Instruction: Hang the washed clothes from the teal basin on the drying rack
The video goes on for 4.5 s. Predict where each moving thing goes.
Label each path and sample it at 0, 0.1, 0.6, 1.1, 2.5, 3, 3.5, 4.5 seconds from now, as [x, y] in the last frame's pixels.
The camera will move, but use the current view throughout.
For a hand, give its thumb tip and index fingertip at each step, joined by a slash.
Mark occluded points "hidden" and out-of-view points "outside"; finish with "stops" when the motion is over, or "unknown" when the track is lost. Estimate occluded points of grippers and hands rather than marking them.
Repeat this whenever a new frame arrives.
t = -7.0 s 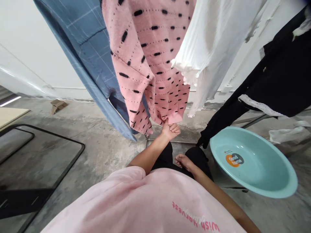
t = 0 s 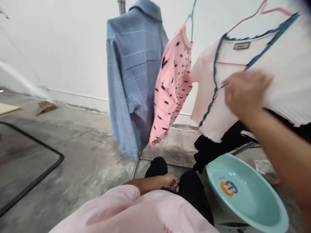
right hand: [223, 89]/[223, 87] [194, 133]/[192, 132] [177, 187]/[175, 189] [176, 186]/[175, 187] [176, 170]/[172, 173] [171, 176]/[171, 179] [175, 178]/[175, 180] [176, 177]/[177, 178]

